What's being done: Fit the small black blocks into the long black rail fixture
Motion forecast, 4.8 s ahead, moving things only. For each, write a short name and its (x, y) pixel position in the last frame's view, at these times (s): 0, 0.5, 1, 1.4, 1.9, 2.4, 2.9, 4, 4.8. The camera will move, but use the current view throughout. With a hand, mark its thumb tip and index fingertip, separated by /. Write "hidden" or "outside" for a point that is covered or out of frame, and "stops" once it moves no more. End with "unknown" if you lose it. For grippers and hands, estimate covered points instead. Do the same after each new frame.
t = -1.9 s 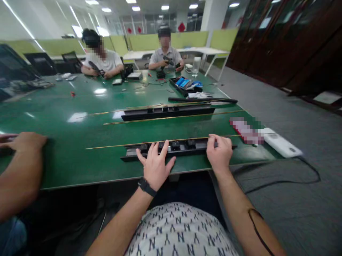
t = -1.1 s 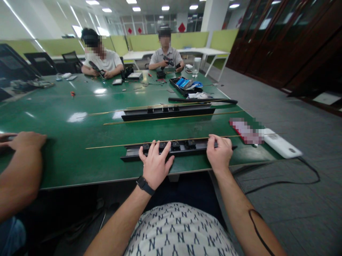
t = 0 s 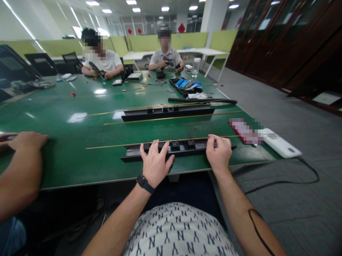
long thin brass strip: (173, 140) (172, 141) (173, 141) (172, 141) (173, 141) (174, 141) (174, 141) (181, 140) (185, 139)
left hand: (171, 154)/(168, 143) (166, 153)/(168, 142) (171, 147)/(165, 137) stops

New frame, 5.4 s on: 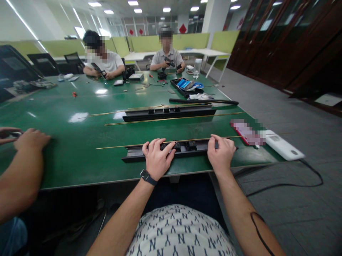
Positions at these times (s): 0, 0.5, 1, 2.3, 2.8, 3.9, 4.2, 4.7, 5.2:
long thin brass strip: (186, 140) (189, 140) (189, 140) (194, 139) (196, 139) (199, 139) stops

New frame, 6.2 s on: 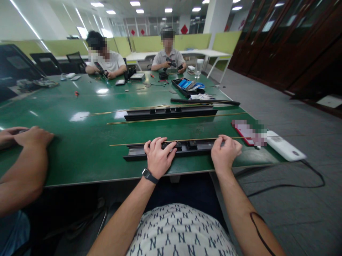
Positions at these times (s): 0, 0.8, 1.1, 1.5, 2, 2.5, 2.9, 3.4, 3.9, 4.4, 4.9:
long thin brass strip: (204, 139) (211, 139) (211, 139) (215, 138) (219, 138) (222, 138) (223, 138) (224, 138) (225, 138) stops

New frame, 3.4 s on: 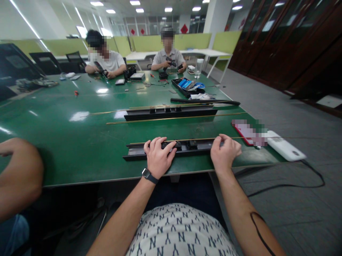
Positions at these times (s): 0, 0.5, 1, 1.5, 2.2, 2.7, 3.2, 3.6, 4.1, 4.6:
long thin brass strip: (224, 138) (225, 138) (226, 138) (228, 138) (229, 137) (230, 137) stops

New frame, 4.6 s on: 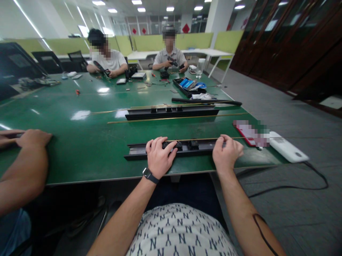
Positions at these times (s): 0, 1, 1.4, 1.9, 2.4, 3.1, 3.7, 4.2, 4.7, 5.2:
left hand: (175, 148)/(176, 142) (174, 149)/(174, 143) (175, 150)/(175, 143) (176, 150)/(176, 143) (176, 150)/(175, 142) (175, 150)/(174, 142) (175, 150)/(174, 143) (175, 150)/(174, 142) (174, 150)/(174, 143) (160, 149)/(154, 138)

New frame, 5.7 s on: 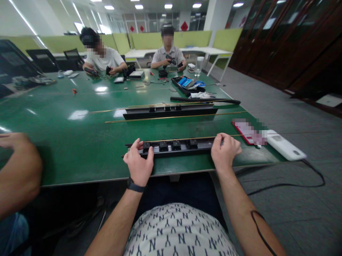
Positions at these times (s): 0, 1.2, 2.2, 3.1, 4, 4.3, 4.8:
long thin brass strip: (237, 135) (233, 136) (215, 137) (206, 138) (187, 138) (187, 138) (181, 138)
left hand: (150, 148)/(140, 139) (154, 147)/(147, 140) (170, 150)/(171, 140) (173, 148)/(176, 142) stops
right hand: (219, 137)/(217, 136) (209, 139)/(207, 136) (210, 139)/(210, 134) (211, 138)/(211, 135) (208, 139)/(208, 135) (212, 138)/(212, 134) (211, 138)/(213, 132)

